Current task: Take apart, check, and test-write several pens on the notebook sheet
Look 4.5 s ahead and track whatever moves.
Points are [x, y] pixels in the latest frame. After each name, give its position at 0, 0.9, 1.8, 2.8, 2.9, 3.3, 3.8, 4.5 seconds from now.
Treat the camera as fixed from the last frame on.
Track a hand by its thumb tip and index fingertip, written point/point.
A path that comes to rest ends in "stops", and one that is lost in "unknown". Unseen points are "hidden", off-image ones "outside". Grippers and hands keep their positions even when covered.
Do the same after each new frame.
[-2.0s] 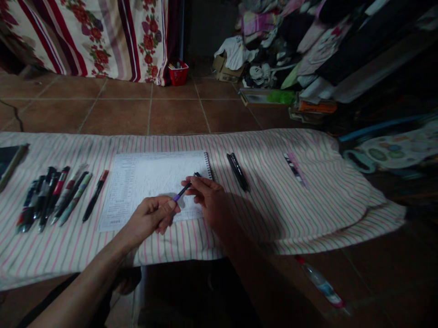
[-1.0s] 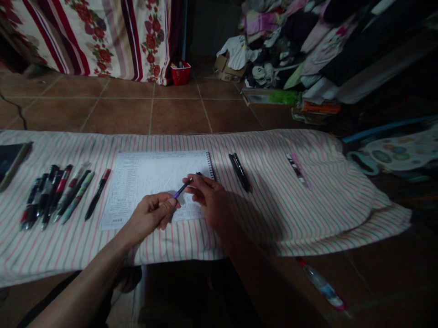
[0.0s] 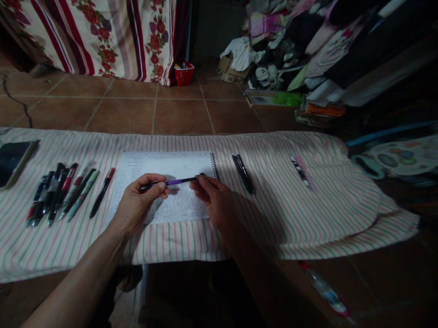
purple pen: [170, 183] [182, 177] [187, 175] [173, 178] stops
left hand: [170, 185]/[165, 180] [152, 177]/[167, 173] [162, 180]/[173, 172] [165, 179]/[169, 174] [166, 179]/[170, 175] [165, 178]/[167, 176] [167, 179]/[168, 179] [169, 178]/[169, 177]
right hand: [199, 176]/[197, 177] [206, 175]/[206, 171] [209, 170]/[210, 170] [185, 184]/[187, 181] [184, 186]/[186, 183] [183, 189]/[182, 185] [184, 186]/[184, 185] [185, 185]/[184, 186]

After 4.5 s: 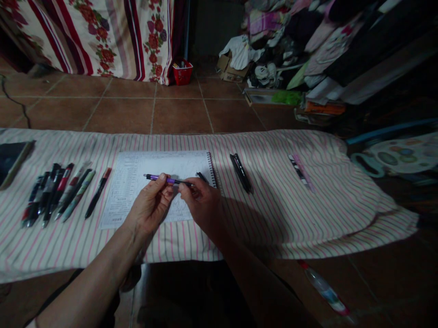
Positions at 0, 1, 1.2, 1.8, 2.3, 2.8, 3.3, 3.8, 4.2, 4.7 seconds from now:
purple pen: [168, 179] [165, 179] [164, 179] [167, 178] [176, 175] [182, 179] [185, 180] [186, 181] [185, 183] [186, 185]
left hand: [165, 178]/[164, 177] [161, 174]/[160, 175] [161, 175]/[160, 174] [171, 176]/[168, 174] [171, 179]/[171, 173] [183, 186]/[180, 178] [186, 188]/[182, 182] [185, 188]/[185, 185] [183, 187]/[184, 191] [185, 195]/[184, 190]
right hand: [180, 185]/[180, 186] [180, 185]/[178, 187] [180, 185]/[179, 185] [185, 179]/[185, 178] [199, 173]/[197, 171] [204, 173]/[203, 167] [204, 169]/[204, 166] [204, 169]/[204, 166] [203, 171]/[203, 169] [201, 172]/[198, 171]

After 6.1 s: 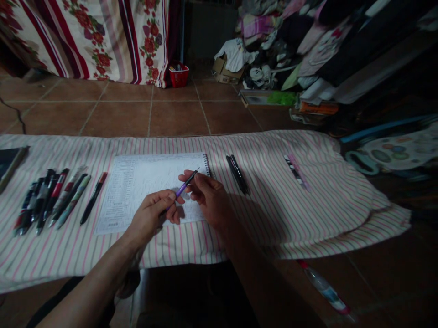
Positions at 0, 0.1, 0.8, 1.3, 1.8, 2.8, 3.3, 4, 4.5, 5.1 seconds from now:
black pen grip sleeve: hidden hidden hidden hidden hidden [199, 179] [199, 179] [203, 171] [203, 166] [200, 172]
small silver pen tip cone: [197, 170] [197, 171] [193, 173] [190, 175] [190, 177] [193, 176] stops
left hand: [178, 194]/[183, 204] [176, 195]/[183, 205] [176, 197]/[183, 201] [176, 194]/[181, 204] [178, 198]/[182, 206] [179, 194]/[176, 193] [177, 194]/[174, 194] [178, 193]/[175, 194] [177, 193]/[176, 193] [181, 196]/[181, 197]
right hand: [194, 174]/[185, 173] [193, 175]/[186, 173] [191, 176]/[187, 172] [189, 178]/[185, 173] [190, 178]/[186, 174] [203, 176]/[202, 173] [195, 181]/[195, 173] [206, 172]/[204, 169] [206, 166]/[204, 164] [203, 168]/[203, 165]

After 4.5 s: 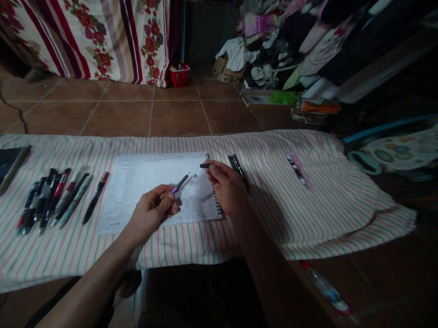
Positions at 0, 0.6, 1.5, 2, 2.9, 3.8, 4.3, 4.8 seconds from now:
purple pen: [174, 190] [179, 194] [175, 191] [176, 192] [181, 194] [188, 195] stops
black pen grip sleeve: [205, 166] [202, 172] [201, 171] [203, 171] [203, 174] [207, 174] stops
left hand: [179, 193]/[177, 193] [183, 196]/[183, 197] [180, 194]/[180, 194] [182, 196]/[182, 195] [184, 197]/[184, 199] [191, 198]/[190, 198] [193, 198]/[191, 197] [195, 197]/[190, 196]
right hand: [209, 166]/[206, 163] [205, 168]/[205, 165] [200, 171]/[203, 170] [207, 167]/[207, 163] [207, 167]/[201, 165] [211, 167]/[204, 166] stops

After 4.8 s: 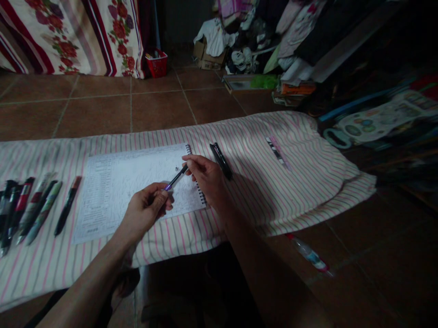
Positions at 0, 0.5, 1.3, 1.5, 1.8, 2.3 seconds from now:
purple pen: [168, 188] [170, 187] [173, 186] [173, 186] [178, 185] [180, 184]
black pen grip sleeve: [185, 168] [186, 169] [183, 174] stops
left hand: [174, 190]/[172, 189] [175, 190]/[173, 189] [179, 189]/[178, 191] [179, 189]/[179, 190] [182, 189]/[182, 190] [185, 188]/[184, 187]
right hand: [187, 161]/[182, 160] [188, 161]/[185, 158] [186, 165]/[185, 162] [184, 168]/[184, 165] [184, 170]/[185, 168] [182, 171]/[187, 166]

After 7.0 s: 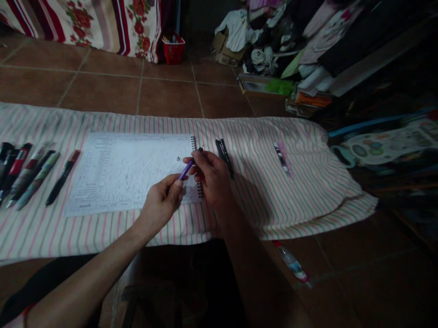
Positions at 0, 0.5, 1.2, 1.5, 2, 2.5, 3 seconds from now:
purple pen: [186, 169] [185, 168] [184, 166] [182, 165] [185, 167] [185, 164] [174, 162]
black pen grip sleeve: [196, 156] [196, 154] [196, 153] [195, 154] [195, 155] [197, 153] [186, 151]
left hand: [185, 179]/[189, 179] [184, 178]/[186, 184] [182, 177]/[183, 182] [178, 179]/[180, 178] [185, 176]/[187, 181] [182, 171]/[184, 176] [170, 172]/[170, 168]
right hand: [194, 150]/[192, 158] [193, 150]/[190, 156] [193, 152]/[191, 151] [191, 152]/[189, 152] [191, 154]/[187, 152] [190, 153]/[189, 152] [180, 148]/[178, 150]

